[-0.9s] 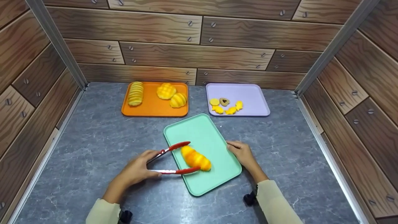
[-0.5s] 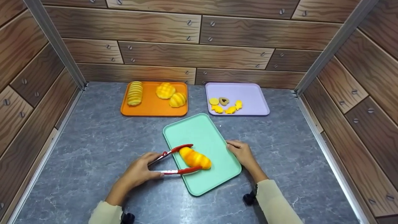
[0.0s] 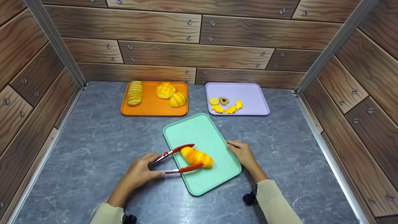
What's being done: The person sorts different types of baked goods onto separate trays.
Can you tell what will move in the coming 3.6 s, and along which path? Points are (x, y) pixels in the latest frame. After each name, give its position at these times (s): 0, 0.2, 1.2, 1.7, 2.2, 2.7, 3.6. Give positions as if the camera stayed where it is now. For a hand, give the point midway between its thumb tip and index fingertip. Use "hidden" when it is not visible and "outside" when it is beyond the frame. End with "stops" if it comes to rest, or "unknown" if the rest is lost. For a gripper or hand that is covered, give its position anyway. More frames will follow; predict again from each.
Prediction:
red-tipped metal tongs: (172, 161) (171, 157) (143, 128) (144, 120) (145, 118) (143, 120) (132, 138)
yellow-orange croissant: (197, 157) (194, 151) (157, 112) (154, 105) stops
left hand: (171, 165) (169, 162) (146, 136) (147, 129) (149, 126) (146, 129) (135, 148)

